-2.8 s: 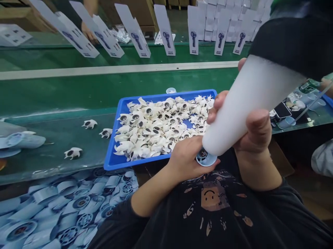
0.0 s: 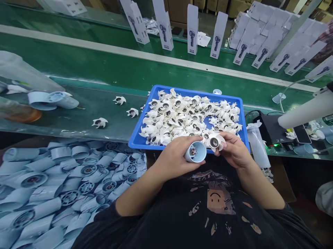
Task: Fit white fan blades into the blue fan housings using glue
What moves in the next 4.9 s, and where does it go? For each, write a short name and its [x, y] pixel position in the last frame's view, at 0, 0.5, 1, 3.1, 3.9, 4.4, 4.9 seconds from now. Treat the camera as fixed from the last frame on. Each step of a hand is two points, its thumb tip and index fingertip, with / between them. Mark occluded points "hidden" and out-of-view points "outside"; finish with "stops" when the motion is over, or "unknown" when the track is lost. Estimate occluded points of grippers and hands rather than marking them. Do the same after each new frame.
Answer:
white glue dispenser with green cap: [310, 111] [310, 111] [310, 111] [312, 137] [314, 123] [301, 115] [308, 125]
light blue fan housing: [196, 152] [205, 158] [202, 143] [205, 88] stops
light blue fan housing: hidden hidden hidden [102, 158] [267, 177] [250, 160] [171, 124]
white fan blade: [215, 142] [205, 152] [197, 143] hidden hidden hidden hidden
left hand: [204, 160]/[203, 140] [208, 156]/[211, 144] [207, 154]/[204, 134] [123, 151]/[114, 134] [243, 169]/[232, 158] [234, 164]/[230, 147] [179, 128]/[167, 115]
right hand: [222, 143]/[214, 139] [203, 156]/[200, 153] [243, 172]/[234, 167] [328, 151]/[300, 114] outside/[290, 123] outside/[303, 92] [227, 130]/[227, 125]

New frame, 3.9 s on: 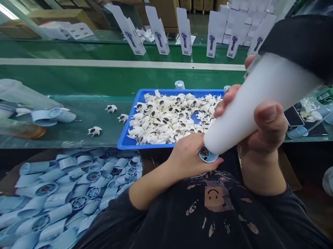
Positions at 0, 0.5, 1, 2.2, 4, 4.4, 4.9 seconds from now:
white glue dispenser with green cap: [263, 93] [262, 90] [286, 103] stops
light blue fan housing: [209, 153] [204, 142] [145, 120] [142, 143] [158, 66] stops
left hand: [221, 157]/[210, 147] [215, 153]/[210, 137] [162, 126]/[151, 114] [183, 148]/[177, 134] [157, 68]/[154, 59] unknown
right hand: [251, 96]/[232, 96] [260, 80]/[247, 62] [206, 120]/[206, 116] [179, 142]/[177, 136] [228, 153]/[223, 156] [203, 155]/[201, 155] [259, 140]/[255, 133]

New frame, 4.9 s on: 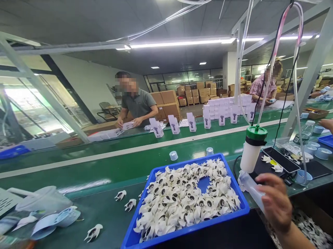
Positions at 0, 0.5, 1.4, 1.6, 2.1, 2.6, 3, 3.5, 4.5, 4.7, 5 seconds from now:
white glue dispenser with green cap: [252, 151] [264, 162] [231, 160] [232, 164] [232, 170] [230, 171] [233, 165] [245, 157] stops
light blue fan housing: hidden [111, 244] [214, 216] [220, 215] [225, 218] [225, 219] [220, 211] [170, 203] [177, 216] [182, 218] [186, 225]
white fan blade: hidden hidden hidden hidden hidden hidden hidden hidden [198, 189] [197, 204] [194, 206]
right hand: [262, 194]/[255, 187] [267, 170]/[257, 152] [230, 154]/[217, 153] [235, 159]/[217, 164] [238, 164]/[223, 162] [235, 161]/[222, 166] [236, 159]/[226, 146] [213, 184]/[210, 178] [198, 186]/[194, 184] [196, 206]/[192, 202] [190, 224]/[187, 223]

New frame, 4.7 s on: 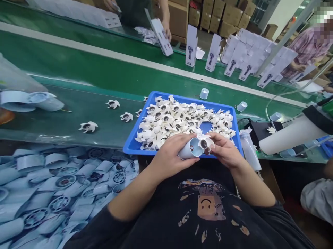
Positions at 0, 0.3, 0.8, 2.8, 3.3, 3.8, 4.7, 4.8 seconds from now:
white glue dispenser with green cap: [297, 131] [297, 131] [297, 131] [297, 131] [294, 137] [293, 141] [306, 128] [304, 129]
light blue fan housing: [190, 149] [195, 155] [196, 147] [191, 96] stops
white fan blade: [206, 144] [203, 144] [198, 145] hidden hidden hidden hidden hidden
left hand: [197, 158]/[197, 137] [197, 155]/[204, 141] [199, 160]/[201, 136] unknown
right hand: [206, 145]/[200, 140] [194, 154]/[192, 153] [206, 171]/[200, 150] [251, 167]/[253, 160] unknown

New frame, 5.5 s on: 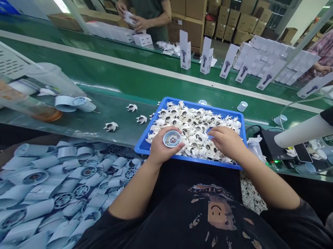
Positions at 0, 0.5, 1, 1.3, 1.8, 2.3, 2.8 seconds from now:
light blue fan housing: [172, 139] [175, 137] [167, 128] [195, 155] [198, 168] [188, 142] [197, 94]
white fan blade: hidden hidden [210, 127] [214, 145] [201, 143] [189, 141] [197, 93]
left hand: [185, 142]/[178, 132] [186, 141]/[180, 131] [178, 135]/[162, 120] [200, 166]/[199, 143] [203, 168]/[209, 154] [194, 151]/[193, 131] [197, 101]/[198, 92]
right hand: [213, 140]/[207, 138] [207, 138]/[207, 137] [205, 129]/[207, 128] [217, 144]/[208, 141] [197, 168]/[195, 163] [234, 178]/[229, 179] [237, 178]/[232, 182]

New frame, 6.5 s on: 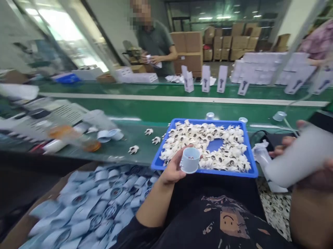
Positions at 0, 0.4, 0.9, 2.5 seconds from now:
white glue dispenser with green cap: [304, 154] [329, 136] [291, 136] [291, 133]
light blue fan housing: [190, 160] [230, 167] [240, 187] [181, 151]
left hand: [186, 172]/[189, 147] [228, 179]/[233, 160] [256, 198]/[243, 186] [188, 151]/[181, 142]
right hand: outside/[309, 122] outside/[323, 119] [299, 151]/[267, 132] unknown

